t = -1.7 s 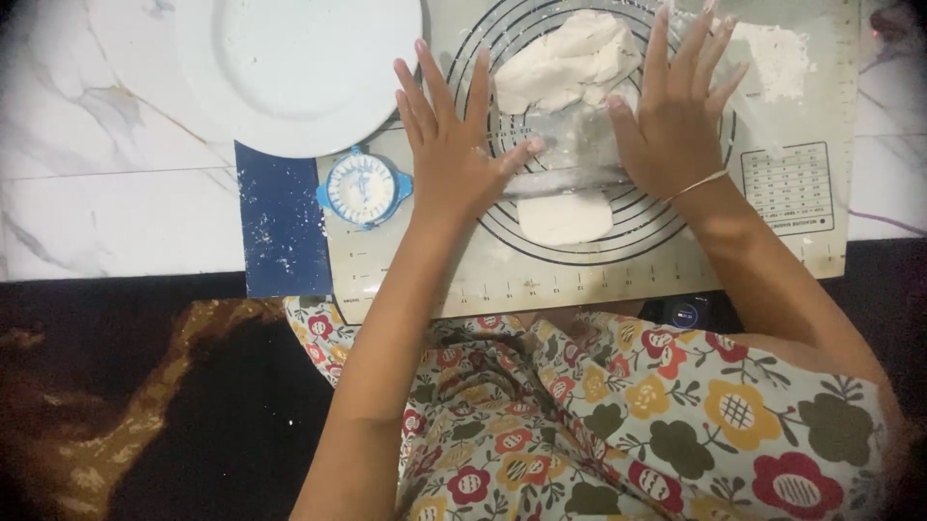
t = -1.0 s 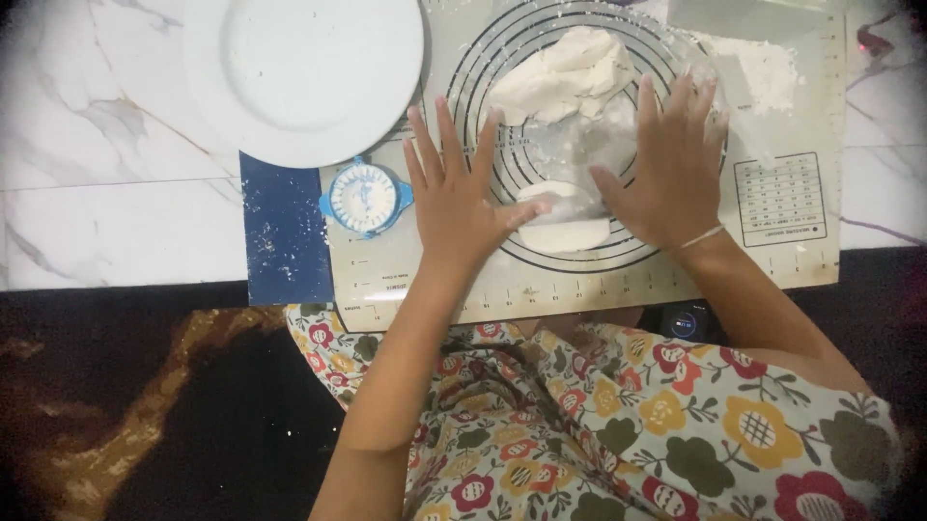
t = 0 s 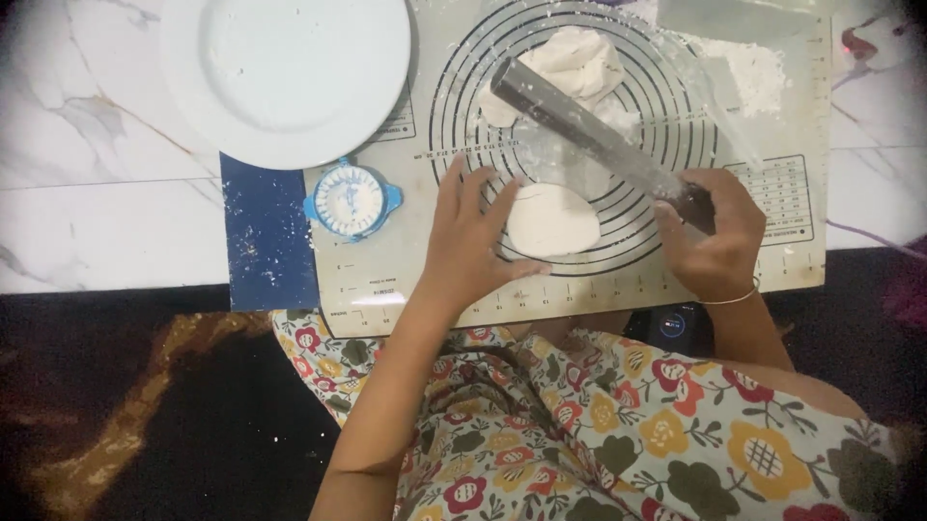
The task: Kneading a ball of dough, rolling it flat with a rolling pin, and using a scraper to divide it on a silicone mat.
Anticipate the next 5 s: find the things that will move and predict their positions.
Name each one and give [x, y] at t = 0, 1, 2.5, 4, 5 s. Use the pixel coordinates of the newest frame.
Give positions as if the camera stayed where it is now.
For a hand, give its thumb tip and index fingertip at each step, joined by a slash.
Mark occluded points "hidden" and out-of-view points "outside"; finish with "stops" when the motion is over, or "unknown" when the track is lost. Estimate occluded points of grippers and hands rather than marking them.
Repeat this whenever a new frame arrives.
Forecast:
left hand: [551, 272]/[518, 184] [564, 260]/[544, 182] [599, 232]/[576, 189] [606, 238]/[572, 170] [566, 264]/[578, 191]

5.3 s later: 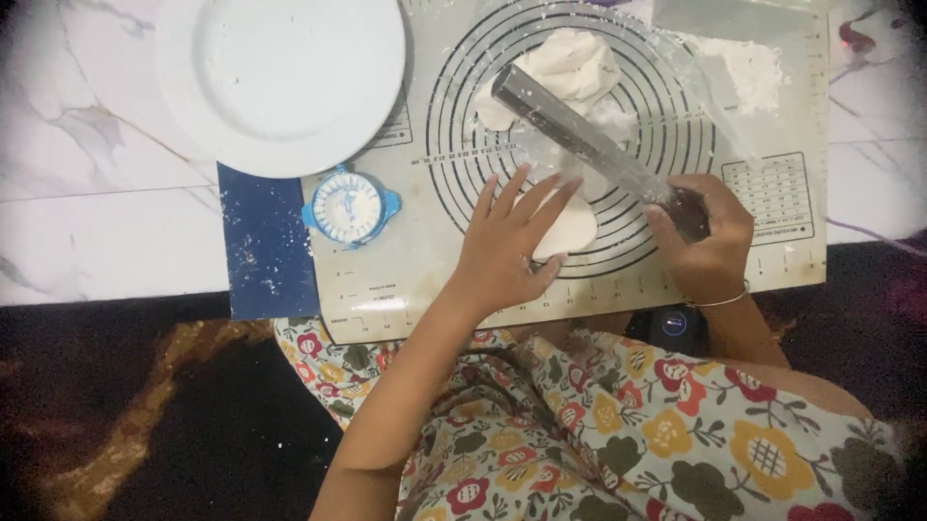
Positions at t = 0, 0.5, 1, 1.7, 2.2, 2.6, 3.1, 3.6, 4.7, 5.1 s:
steel rolling pin: [598, 149] [594, 145] [596, 144] [539, 204] [530, 183] [536, 190] [531, 193] [534, 196] [537, 201] [536, 217]
small flattened dough round: [555, 223] [553, 221] [554, 222] [533, 233] stops
left hand: [558, 260]/[577, 183] [566, 268]/[572, 197] [564, 260]/[571, 195] [471, 209]/[491, 187] [493, 160]/[493, 142] [502, 179]/[493, 156] [502, 195]/[491, 163] [499, 217]/[495, 176] [511, 173]/[484, 158] [521, 216]/[491, 161]
right hand: [648, 205]/[667, 186] [644, 205]/[667, 187] [646, 205]/[668, 186] [585, 212]/[583, 186] [568, 192]/[570, 159] [580, 193]/[566, 168] [581, 194]/[562, 177] [593, 203]/[565, 191] [575, 160]/[595, 172] [569, 196]/[581, 138]

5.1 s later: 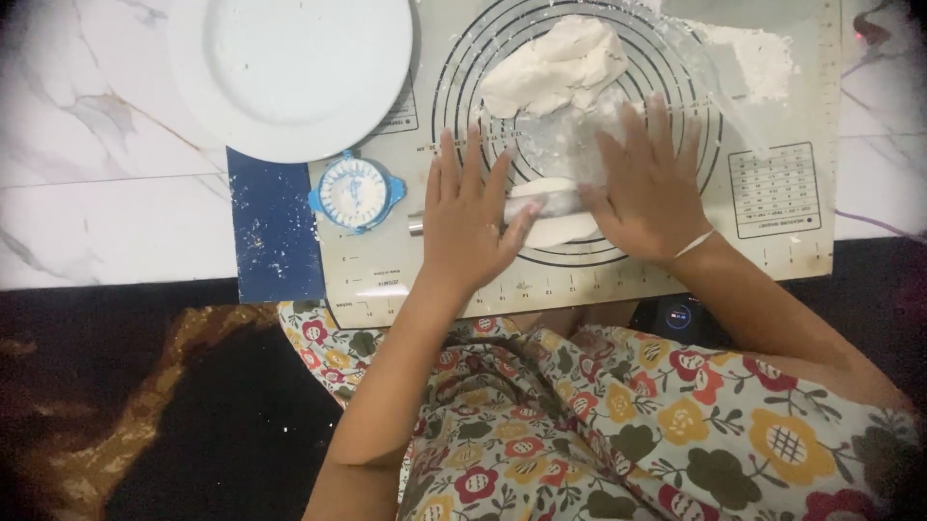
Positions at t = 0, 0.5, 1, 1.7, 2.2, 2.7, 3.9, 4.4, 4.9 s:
steel rolling pin: [550, 204] [541, 237] [541, 203] [541, 188] [538, 245] [538, 195] [583, 156] [590, 151] [605, 153]
left hand: [536, 202]/[507, 146] [545, 267]/[508, 191] [526, 187]/[484, 115] [536, 165]/[484, 91] [545, 303]/[499, 212] [530, 191]/[480, 116] [536, 260]/[494, 180] [536, 246]/[505, 176] [545, 260]/[513, 169]
right hand: [585, 184]/[599, 125] [592, 236]/[602, 169] [576, 165]/[602, 95] [587, 133]/[619, 61] [596, 244]/[598, 182] [583, 164]/[602, 97] [662, 200]/[661, 168] [653, 197]/[655, 160] [716, 118]/[722, 103]

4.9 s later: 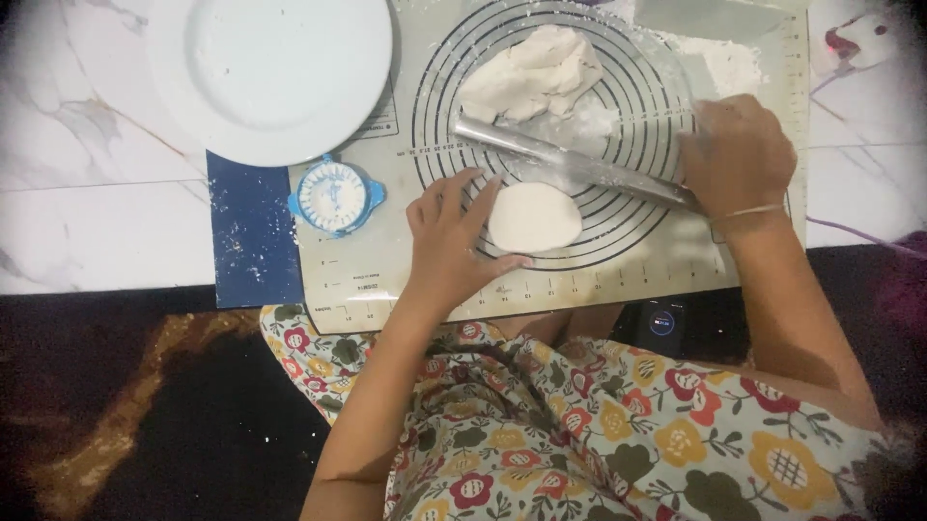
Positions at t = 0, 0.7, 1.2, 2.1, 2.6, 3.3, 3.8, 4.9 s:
clear plastic scraper knife: [701, 116] [706, 118] [659, 220] [645, 241] [645, 239] [618, 234] [594, 233] [596, 247]
left hand: [535, 268]/[502, 179] [544, 255]/[514, 180] [548, 261]/[509, 172] [573, 252]/[542, 183] [579, 255]/[557, 186] [526, 291]/[488, 185] [485, 270]/[471, 178] [466, 262]/[467, 181]
right hand: [698, 128]/[703, 113] [730, 119]/[711, 93] [707, 254]/[671, 209] [696, 262]/[670, 240] [707, 260]/[668, 239] [656, 246]/[627, 232] [601, 234]/[600, 230] [609, 250]/[603, 255]

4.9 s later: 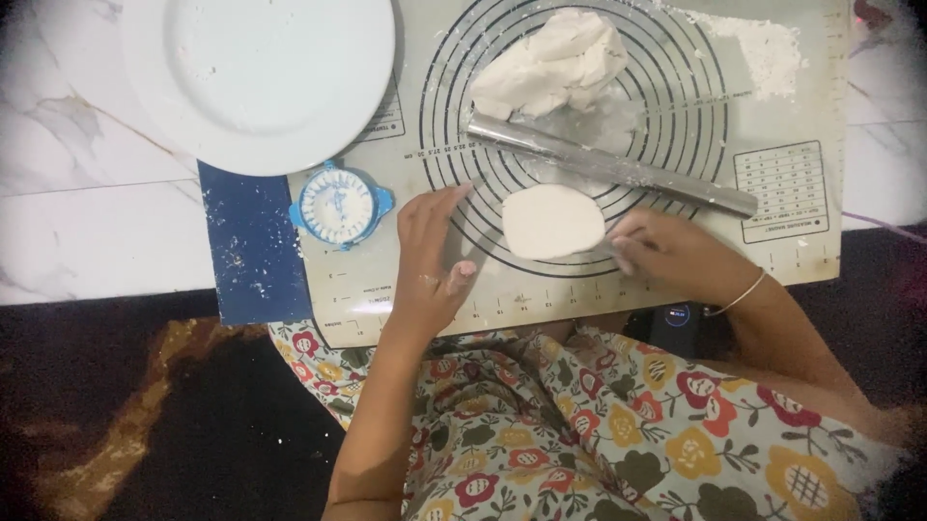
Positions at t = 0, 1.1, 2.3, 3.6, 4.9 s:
small flattened dough round: [553, 221] [546, 227] [532, 214] [571, 210] [534, 223]
clear plastic scraper knife: [605, 240] [594, 238] [636, 139] [705, 138] [705, 138]
left hand: [473, 263]/[471, 178] [474, 263]/[473, 181] [446, 202]/[487, 156] [499, 195]/[553, 162] [452, 162]/[544, 144]
right hand: [619, 242]/[612, 247] [603, 238]/[597, 243] [683, 177]/[683, 156] [664, 244]/[597, 137] [744, 150]/[667, 54]

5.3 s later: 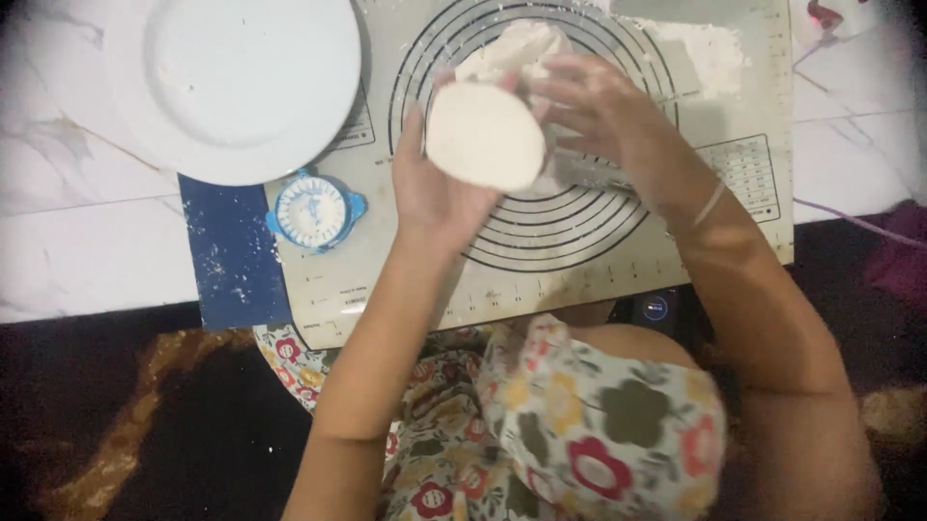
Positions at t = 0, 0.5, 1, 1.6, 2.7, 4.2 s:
small flattened dough round: [485, 136] [475, 90] [495, 112] [523, 134] [561, 110] [490, 171]
blue and white dumpling mold: [314, 211] [314, 211] [314, 211] [326, 204] [475, 162] [481, 170]
left hand: [414, 105]/[445, 72] [389, 68]/[435, 19] [342, 176]/[368, 113] [372, 223]/[303, 176] [465, 171]/[454, 129] [493, 180]/[477, 132]
right hand: [586, 78]/[546, 62] [498, 87]/[467, 28] [517, 125]/[484, 61] [547, 139]/[507, 105] [587, 133]/[557, 81] [492, 183]/[506, 111]

